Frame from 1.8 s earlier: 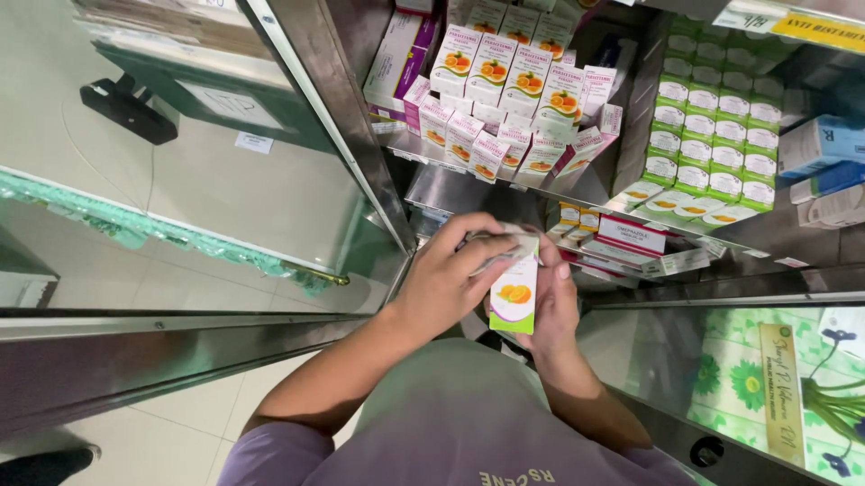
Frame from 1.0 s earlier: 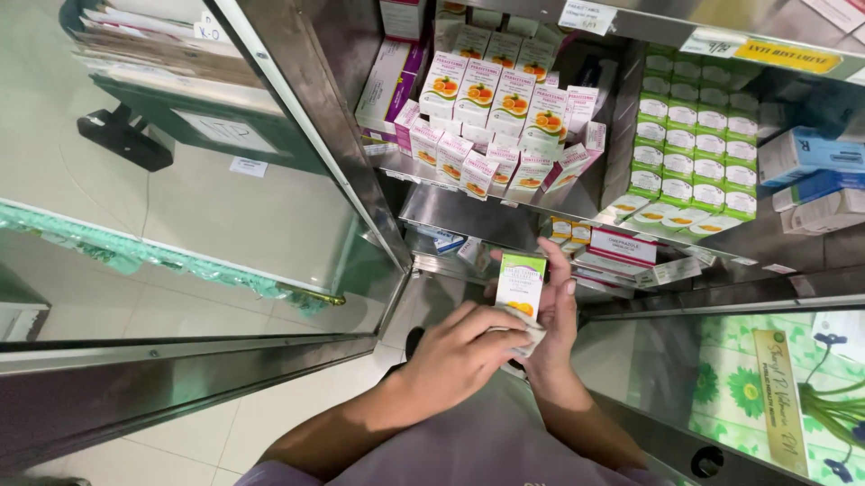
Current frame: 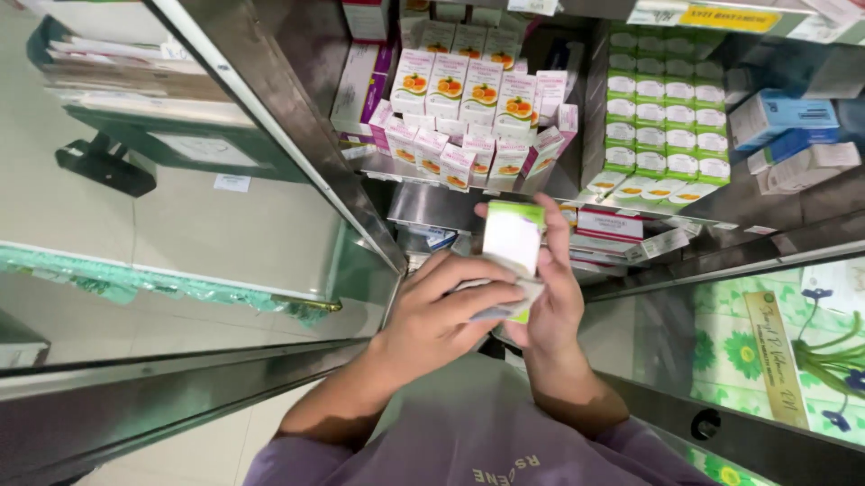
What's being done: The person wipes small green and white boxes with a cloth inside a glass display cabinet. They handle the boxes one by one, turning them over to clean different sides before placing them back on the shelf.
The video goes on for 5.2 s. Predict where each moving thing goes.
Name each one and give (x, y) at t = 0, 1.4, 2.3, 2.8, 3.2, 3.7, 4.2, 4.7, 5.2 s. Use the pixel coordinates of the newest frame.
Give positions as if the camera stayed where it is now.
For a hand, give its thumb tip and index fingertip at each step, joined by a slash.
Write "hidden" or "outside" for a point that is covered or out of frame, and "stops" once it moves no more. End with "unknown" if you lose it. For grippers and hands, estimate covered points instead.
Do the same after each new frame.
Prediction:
white-grey cleaning cloth: (506, 297) (523, 227) (509, 286) (518, 301) (508, 276) (508, 261) (514, 251) (504, 249) (504, 249)
small green and white box: (511, 257) (513, 282) (534, 247) (512, 252) (498, 261) (503, 287) (512, 303) (504, 296) (501, 304)
left hand: (512, 307)/(522, 292) (512, 249)/(544, 240) (508, 290)/(528, 284) (507, 303)/(538, 298) (500, 281)/(528, 276) (495, 276)/(526, 271) (501, 265)/(533, 258) (501, 269)/(519, 246) (490, 260)/(524, 251)
right hand: (548, 253)/(539, 196) (545, 278)/(519, 238) (578, 236)/(564, 191) (545, 234)/(536, 192) (531, 237)/(504, 193) (534, 253)/(502, 212) (545, 268)/(508, 223) (532, 271)/(510, 256) (540, 277)/(502, 267)

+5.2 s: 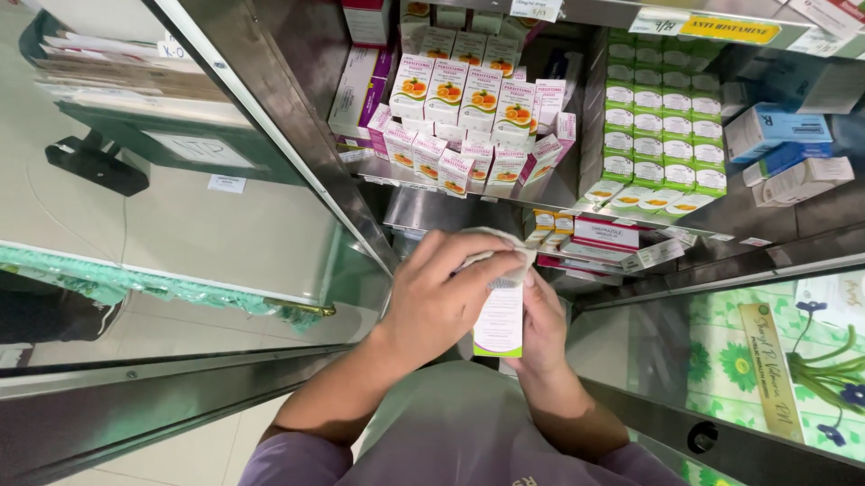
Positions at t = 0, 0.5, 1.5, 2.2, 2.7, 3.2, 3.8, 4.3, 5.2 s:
white-grey cleaning cloth: (503, 254) (502, 249) (519, 307) (510, 327) (503, 306) (527, 329) (519, 301) (519, 310) (484, 295)
small green and white box: (499, 308) (498, 298) (510, 267) (500, 260) (518, 269) (522, 276) (514, 277) (515, 279) (524, 293)
left hand: (489, 264)/(523, 256) (491, 255)/(525, 250) (502, 306)/(538, 307) (511, 336)/(527, 326) (496, 312)/(518, 304) (520, 329)/(543, 332) (506, 308)/(533, 305) (511, 310)/(535, 308) (492, 311)/(506, 290)
right hand: (537, 280)/(499, 270) (532, 278)/(508, 255) (540, 254)/(503, 226) (514, 250)/(512, 199) (552, 271)/(519, 236) (567, 256)/(519, 245) (555, 266)/(524, 248) (554, 263)/(526, 241) (483, 317)/(509, 249)

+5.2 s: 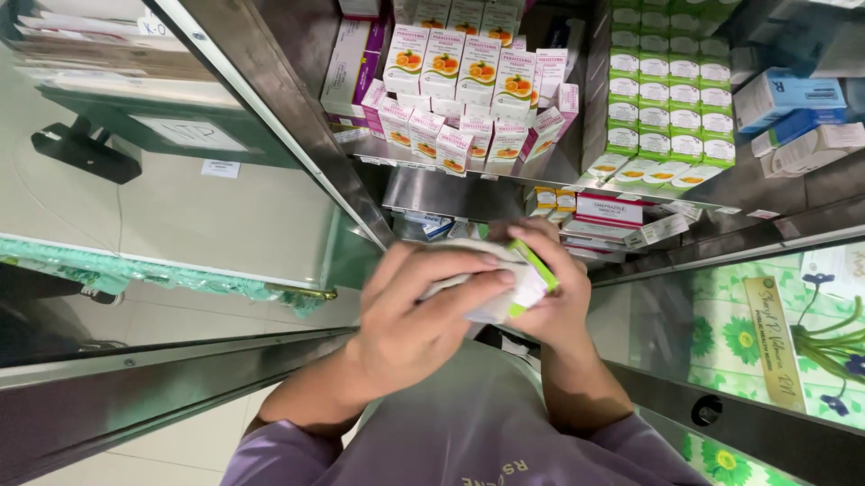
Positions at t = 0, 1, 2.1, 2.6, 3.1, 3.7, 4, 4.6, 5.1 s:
white-grey cleaning cloth: (481, 281) (484, 277) (649, 324) (670, 321) (698, 225) (712, 208) (702, 207) (683, 205) (681, 205)
small green and white box: (524, 277) hidden (620, 318) (692, 294) (760, 203) (773, 186) (773, 176) (762, 162) (763, 161)
left hand: (490, 297)/(504, 276) (477, 290)/(496, 273) (641, 336)/(664, 330) (707, 328)/(688, 279) (693, 248)/(722, 197) (711, 223)/(741, 182) (698, 223)/(728, 183) (689, 223)/(718, 180) (688, 225)/(716, 180)
right hand: (482, 301)/(508, 231) (433, 273)/(449, 221) (674, 287)/(630, 274) (743, 252)/(683, 246) (734, 209)/(779, 198) (741, 190)/(785, 179) (740, 184)/(788, 171) (731, 178)/(773, 145) (724, 185)/(775, 144)

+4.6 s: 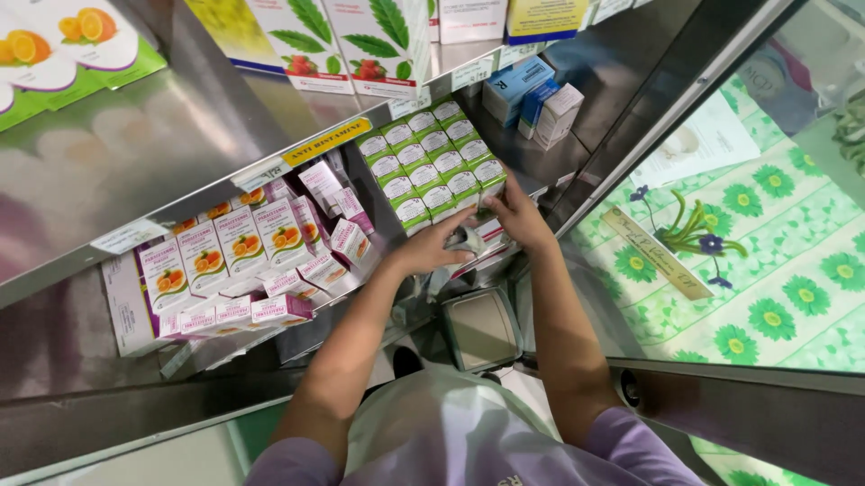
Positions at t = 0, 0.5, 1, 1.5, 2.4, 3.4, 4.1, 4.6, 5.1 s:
white-grey cleaning cloth: (462, 246) (463, 245) (465, 248) (464, 249) (402, 358) outside outside outside outside
small green and white box: (97, 35) (97, 35) (97, 35) (97, 35) hidden (137, 6) (129, 49) (151, 88) (319, 322)
row of three green and white boxes: (24, 65) (24, 65) (24, 65) (24, 65) hidden outside outside outside outside
left hand: (474, 260)/(474, 208) (477, 261)/(476, 206) (474, 262)/(477, 208) (474, 262)/(478, 209) (405, 336)/(380, 320) outside outside outside outside
right hand: (480, 203)/(489, 161) (480, 210)/(490, 160) (476, 211)/(491, 162) (473, 213)/(496, 161) (447, 353)/(448, 321) (41, 108)/outside (8, 155)/(68, 76) (16, 204)/(59, 82) (224, 448)/(175, 351)

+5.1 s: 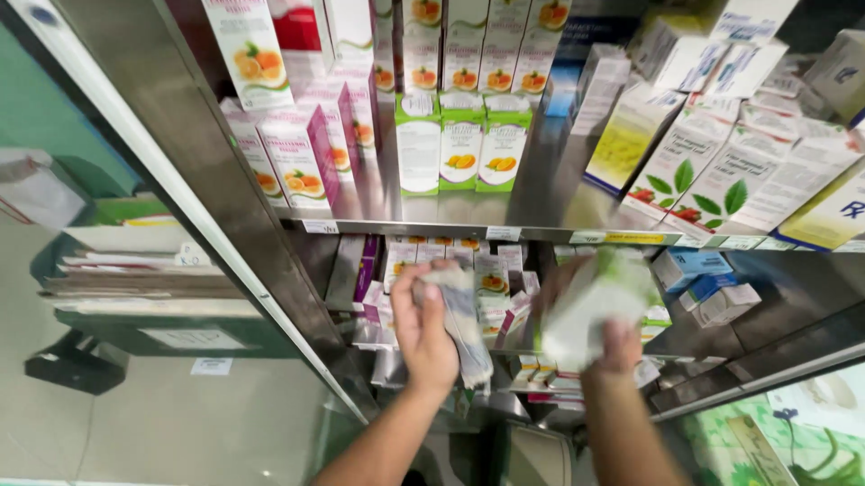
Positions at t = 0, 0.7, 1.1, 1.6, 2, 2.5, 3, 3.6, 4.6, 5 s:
white-grey cleaning cloth: (457, 319) (532, 428) outside outside outside outside outside outside outside outside
small green and white box: (597, 311) (565, 457) outside outside outside outside outside (442, 485) outside outside
left hand: (435, 286)/(432, 264) (536, 445)/(525, 407) outside outside outside outside outside outside outside outside
right hand: (618, 322)/(575, 267) (566, 473)/(568, 419) outside outside/(520, 476) outside/(500, 469) outside/(467, 473) outside/(461, 475) outside/(416, 474) outside outside

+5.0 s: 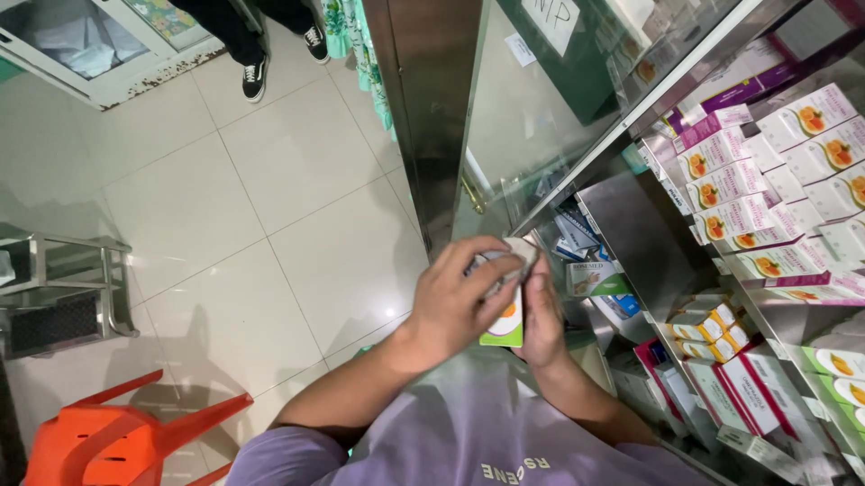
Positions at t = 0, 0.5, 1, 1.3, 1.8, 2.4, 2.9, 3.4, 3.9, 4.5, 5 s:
white-grey cleaning cloth: (511, 261) (523, 263) (509, 262) (534, 307) (530, 275) (568, 253) (607, 274) (655, 359) (744, 471) outside outside
small green and white box: (503, 302) (515, 302) (508, 303) (527, 271) (517, 285) (547, 279) (570, 307) (579, 368) (669, 464) outside (741, 475)
left hand: (514, 279)/(521, 264) (527, 281)/(535, 265) (513, 278)/(521, 262) (532, 330)/(546, 312) (532, 290)/(543, 276) (561, 274)/(578, 263) (594, 288)/(623, 284) (637, 366)/(667, 375) (721, 472)/outside outside outside
right hand: (547, 279)/(521, 245) (566, 281)/(534, 243) (562, 279)/(524, 243) (577, 267)/(548, 227) (564, 271)/(533, 232) (602, 268)/(566, 215) (622, 313)/(604, 258) (632, 386)/(626, 344) outside/(728, 435) outside/(774, 485) outside/(789, 450)

